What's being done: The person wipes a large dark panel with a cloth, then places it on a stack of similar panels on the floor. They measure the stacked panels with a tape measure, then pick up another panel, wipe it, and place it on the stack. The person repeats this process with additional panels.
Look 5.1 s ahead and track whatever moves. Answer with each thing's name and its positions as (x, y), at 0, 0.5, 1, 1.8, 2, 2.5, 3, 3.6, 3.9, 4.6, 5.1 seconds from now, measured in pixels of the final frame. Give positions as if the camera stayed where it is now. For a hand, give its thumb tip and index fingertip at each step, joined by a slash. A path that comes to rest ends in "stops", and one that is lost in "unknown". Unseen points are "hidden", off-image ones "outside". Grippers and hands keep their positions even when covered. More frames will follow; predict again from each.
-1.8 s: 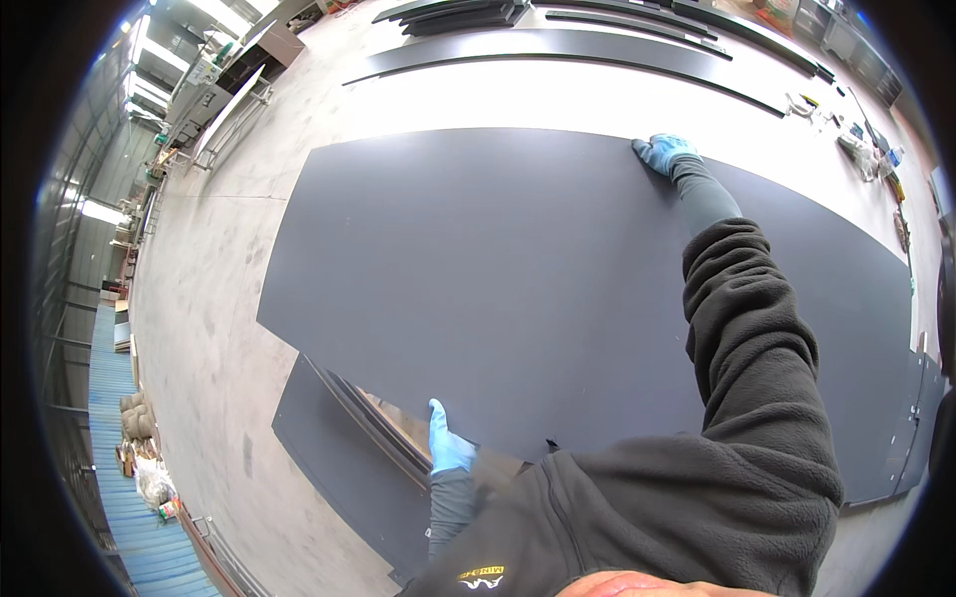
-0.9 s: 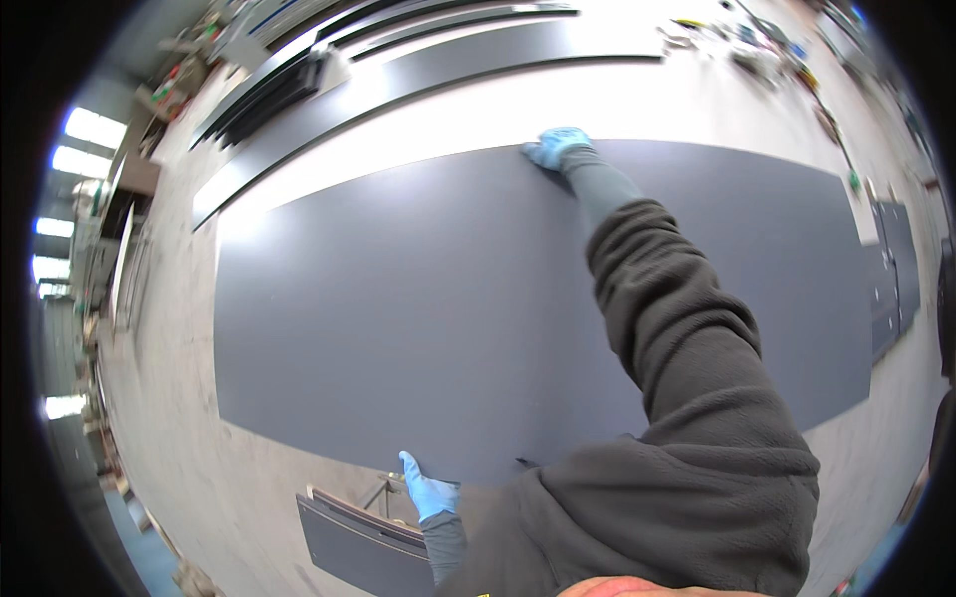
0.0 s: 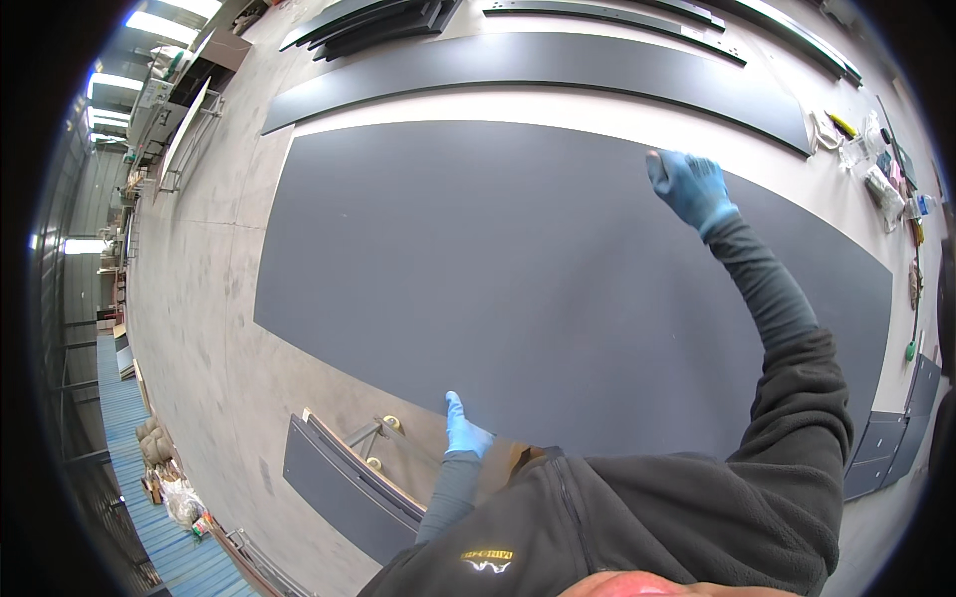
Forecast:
wide dark gray panel: (560, 284) (559, 243) (573, 227) (552, 204) (869, 387) (869, 387) (869, 387) (869, 387) (869, 387) hidden hidden
long dark gray panel with white label: (344, 500) (344, 500) (344, 500) (344, 500) (344, 500) (344, 500) (344, 500) (344, 500) (344, 500) (504, 588) (525, 594)
left hand: (449, 392)/(477, 386) (455, 361)/(482, 358) (465, 337)/(495, 336) (507, 302)/(522, 321) (512, 390)/(532, 397) (527, 517)/(543, 515) (578, 526)/(586, 518) (614, 523)/(612, 519) (590, 566)/(586, 556) (574, 588)/(572, 570) (563, 593)/(567, 573)
right hand: (655, 168)/(662, 165) (664, 235)/(683, 204) (664, 195)/(681, 165) (675, 161)/(694, 144) (615, 219)/(621, 180) (498, 417)/(479, 402) (464, 419)/(463, 400) (477, 523)/(475, 511) (465, 542)/(461, 531) (441, 574)/(431, 572) (448, 586)/(436, 583)

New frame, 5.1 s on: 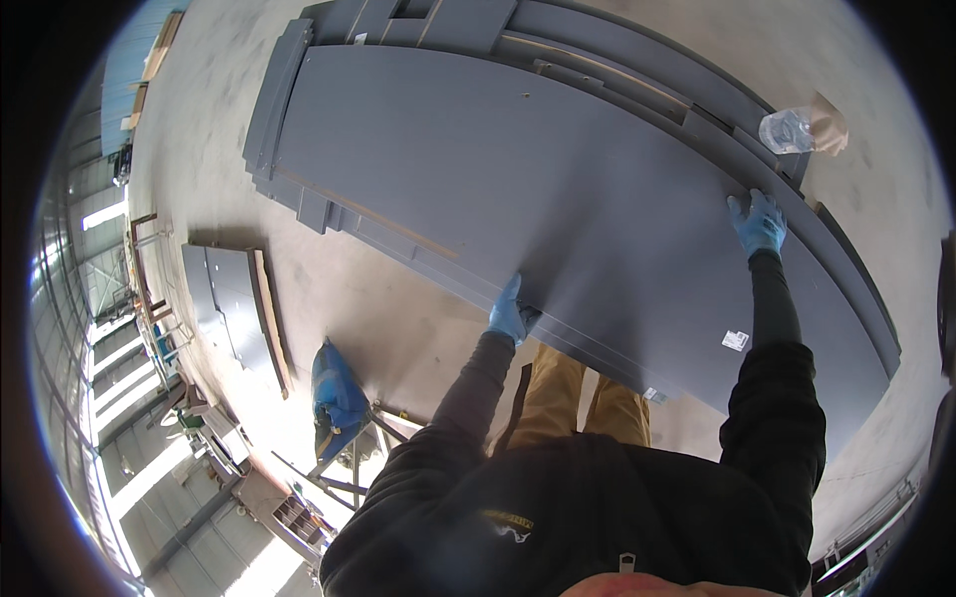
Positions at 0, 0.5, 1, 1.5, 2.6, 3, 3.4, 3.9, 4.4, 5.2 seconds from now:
long dark gray panel with white label: (583, 224) (586, 237) (600, 258) (610, 270) (592, 277) (604, 295) (752, 381) (736, 443) (874, 417) (767, 527)
left hand: (516, 273)/(527, 285) (519, 283)/(526, 284) (511, 323)/(536, 325) (506, 346)/(522, 338) (505, 342)/(522, 336) (514, 342)/(527, 332) (455, 338)/(490, 322) (485, 295)/(519, 277) (847, 198)/(835, 207) (903, 332)/(883, 339)
right hand: (732, 200)/(754, 190) (734, 199)/(756, 195) (734, 226)/(751, 228) (735, 228)/(751, 243) (756, 251)/(773, 257) (767, 276)/(785, 279) (839, 273)/(848, 294) (860, 399)/(857, 399) (904, 464)/(881, 475) outside

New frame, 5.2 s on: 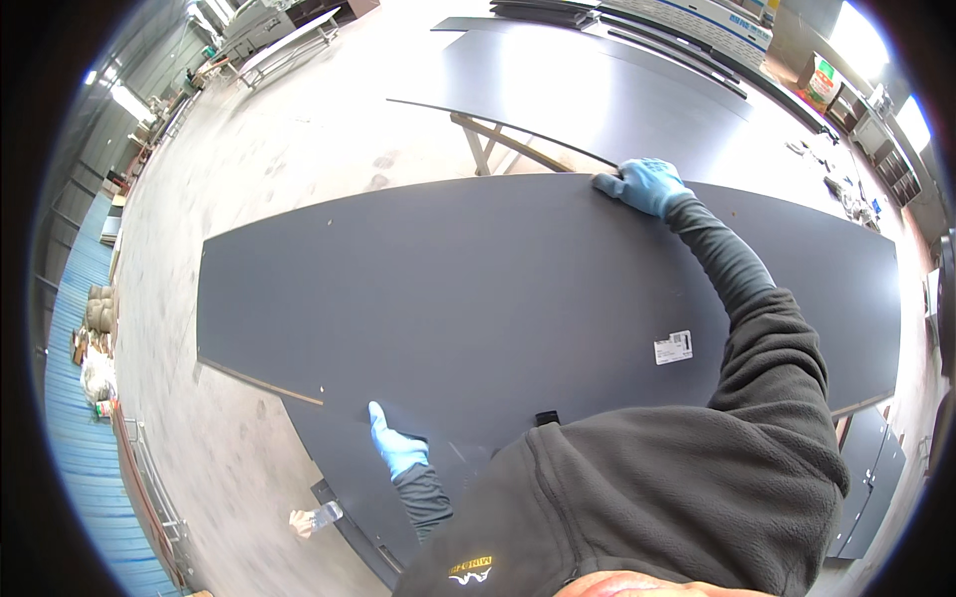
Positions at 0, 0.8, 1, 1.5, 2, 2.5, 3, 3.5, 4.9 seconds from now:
long dark gray panel with white label: (523, 306) (609, 217) (579, 196) (542, 183) (557, 195) (562, 199) (559, 215) (577, 220) (701, 233)
green tape measure: hidden (861, 292) (861, 292) (861, 292) (861, 292) (861, 292) (861, 292) (861, 292) (868, 333)
left hand: (368, 400)/(386, 388) (467, 187)/(483, 195) (447, 161)/(463, 169) (428, 155)/(440, 162) (442, 169)/(452, 180) (441, 177)/(452, 188) (444, 170)/(456, 182) (449, 176)/(453, 186) (782, 267)/(776, 262)
right hand: (593, 175)/(624, 189) (723, 148)/(737, 177) (684, 137)/(703, 164) (635, 125)/(653, 148) (624, 125)/(637, 144) (630, 122)/(634, 135) (609, 93)/(609, 99) (682, 230)/(681, 235) (853, 335)/(868, 339)

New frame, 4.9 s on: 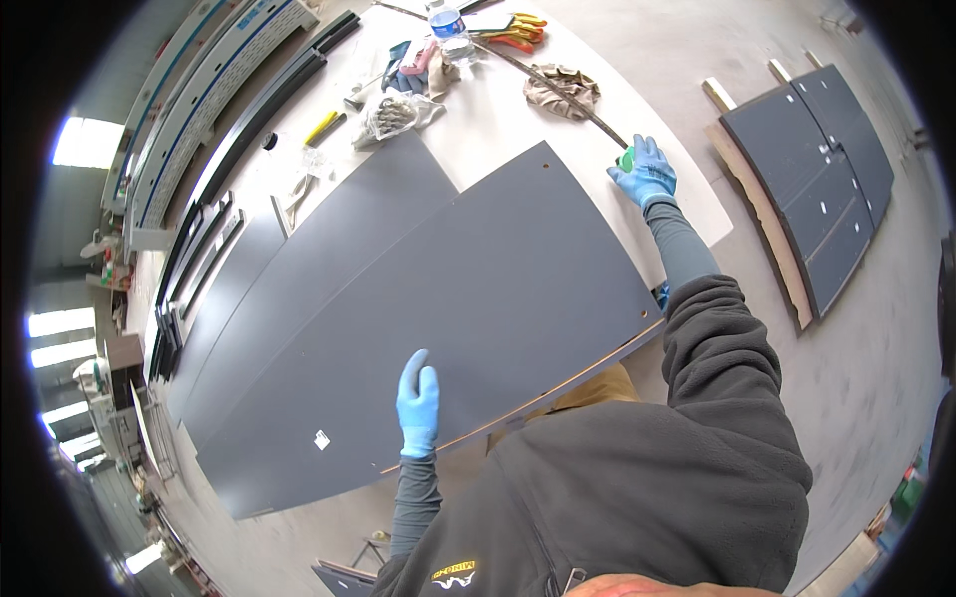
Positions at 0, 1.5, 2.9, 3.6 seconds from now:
green tape measure: (627, 158) (488, 312) (448, 284) (361, 193)
left hand: (428, 370)/(423, 353) (343, 284)/(356, 252) (354, 282)/(379, 264) (409, 304)/(370, 300)
right hand: (613, 170)/(638, 136) (492, 335)/(476, 290) (442, 305)/(439, 270) (363, 204)/(360, 181)

